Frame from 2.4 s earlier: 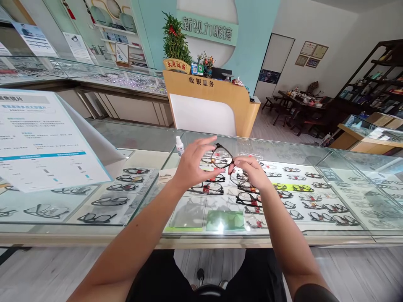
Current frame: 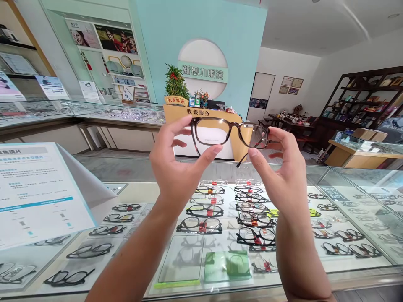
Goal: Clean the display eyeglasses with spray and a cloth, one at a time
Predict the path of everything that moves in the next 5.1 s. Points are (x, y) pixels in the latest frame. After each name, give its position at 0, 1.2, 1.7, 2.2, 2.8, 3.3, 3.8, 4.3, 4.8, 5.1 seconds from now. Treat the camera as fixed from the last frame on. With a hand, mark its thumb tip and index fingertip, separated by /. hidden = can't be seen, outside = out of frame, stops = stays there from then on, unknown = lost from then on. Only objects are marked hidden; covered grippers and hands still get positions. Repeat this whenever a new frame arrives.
dark-framed eyeglasses with red tag: (230, 133) (235, 136) (237, 134) (240, 135) (234, 138) stops
left hand: (220, 145)/(195, 117) (226, 149)/(199, 123) (228, 150)/(201, 122) (229, 150)/(205, 126) (231, 152)/(201, 127) (229, 150)/(204, 127) (231, 151)/(203, 127) (233, 154)/(203, 126) stops

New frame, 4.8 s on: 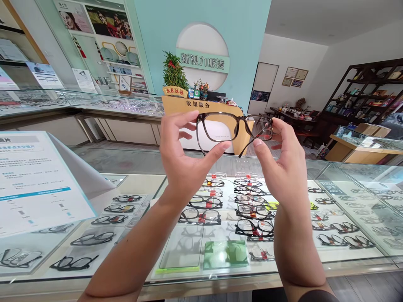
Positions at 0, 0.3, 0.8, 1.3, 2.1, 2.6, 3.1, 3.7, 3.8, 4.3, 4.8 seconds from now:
left hand: (234, 147)/(200, 114) (233, 147)/(199, 114) (233, 148)/(199, 114) (233, 149)/(197, 114) (233, 150)/(197, 114) (233, 149)/(197, 112) (225, 140)/(197, 110) (221, 137)/(200, 109) (221, 137)/(199, 110) (228, 143)/(199, 113) (232, 146)/(200, 113)
right hand: (257, 142)/(264, 119) (256, 142)/(263, 119) (254, 141)/(259, 121) (253, 141)/(259, 122) (253, 141)/(258, 122) (254, 141)/(259, 121) (252, 142)/(262, 118) (254, 141)/(266, 116) (254, 141)/(267, 116) (255, 135)/(263, 120) (262, 130)/(265, 118)

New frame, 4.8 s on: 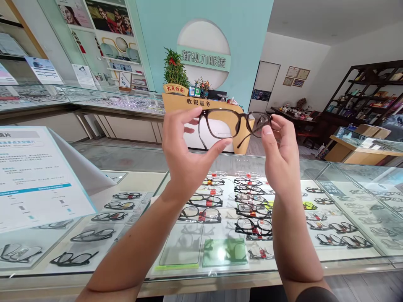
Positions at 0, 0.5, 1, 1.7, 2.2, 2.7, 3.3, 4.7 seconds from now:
dark-framed eyeglasses with red tag: (238, 123) (230, 114) (223, 123) (223, 125) (227, 130) (232, 130) (230, 130) (229, 143)
left hand: (234, 144)/(202, 110) (218, 134)/(188, 98) (220, 138)/(181, 103) (224, 140)/(184, 105) (225, 142)/(187, 114) (227, 141)/(199, 112) (227, 142)/(196, 114) (236, 152)/(222, 114)
right hand: (264, 129)/(267, 117) (255, 136)/(271, 110) (265, 125)/(258, 119) (263, 128)/(263, 122) (264, 126)/(259, 129) (270, 133)/(270, 127) (267, 128)/(263, 127) (236, 146)/(230, 152)

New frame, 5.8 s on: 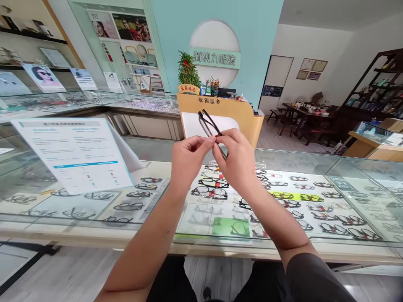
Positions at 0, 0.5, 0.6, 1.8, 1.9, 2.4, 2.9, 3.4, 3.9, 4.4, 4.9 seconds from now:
dark-framed eyeglasses with red tag: (212, 133) (203, 159) (204, 171) (210, 206) stops
black-framed eyeglasses with red tag: (210, 192) (210, 192) (210, 192) (210, 192) (210, 192) (216, 192) (227, 163) (222, 163) (223, 162) stops
left hand: (216, 138)/(214, 147) (202, 163)/(199, 164) (203, 173)/(200, 173) (209, 202)/(207, 204) (210, 195)/(209, 195) (210, 192)/(211, 196) (225, 163)/(223, 165) (221, 161)/(222, 164) stops
right hand: (214, 142)/(211, 143) (222, 159)/(224, 162) (238, 155)/(240, 160) (242, 162)/(246, 167) (242, 162)/(246, 167) (242, 162)/(244, 163) (242, 161)/(240, 159) (225, 168)/(224, 169) (225, 167)/(224, 169) (241, 158)/(237, 159) (252, 155)/(253, 153)

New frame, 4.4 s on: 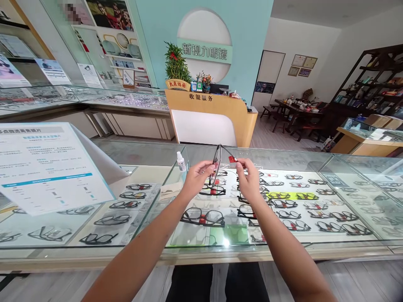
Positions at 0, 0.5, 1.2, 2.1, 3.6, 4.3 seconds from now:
black-framed eyeglasses with red tag: (218, 164) (220, 166) (226, 171) (206, 154) (232, 166) (227, 167)
small white spray bottle: (181, 161) (181, 161) (181, 161) (181, 161) (181, 161) (198, 169)
left hand: (216, 166)/(217, 166) (218, 168)/(218, 167) (224, 174)/(225, 172) (205, 158)/(206, 160) (189, 161)/(182, 157) (191, 152)/(201, 172)
right hand: (239, 164)/(234, 164) (251, 160)/(251, 158) (232, 172)/(240, 154) (234, 169)/(234, 175) (224, 175)/(222, 168) (223, 175)/(219, 170)

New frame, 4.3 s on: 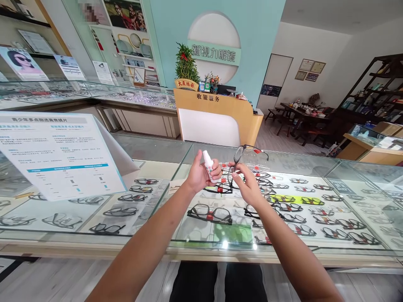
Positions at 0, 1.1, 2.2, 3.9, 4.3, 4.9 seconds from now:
black-framed eyeglasses with red tag: (238, 164) (229, 168) (236, 165) (237, 166) (236, 165) (227, 173)
small white spray bottle: (209, 165) (216, 169) (189, 155) (189, 161) (189, 161) hidden
beige cleaning cloth: (176, 185) (176, 185) (176, 185) (175, 188) (181, 185) (207, 164)
left hand: (203, 148)/(211, 169) (218, 160)/(219, 175) (194, 159)/(193, 156) (190, 178)/(185, 174) (186, 174)/(182, 172) (206, 150)/(204, 154)
right hand: (233, 173)/(228, 168) (230, 177)/(224, 180) (238, 169)/(230, 168) (238, 169)/(230, 169) (237, 170)/(229, 171) (227, 180)/(220, 185)

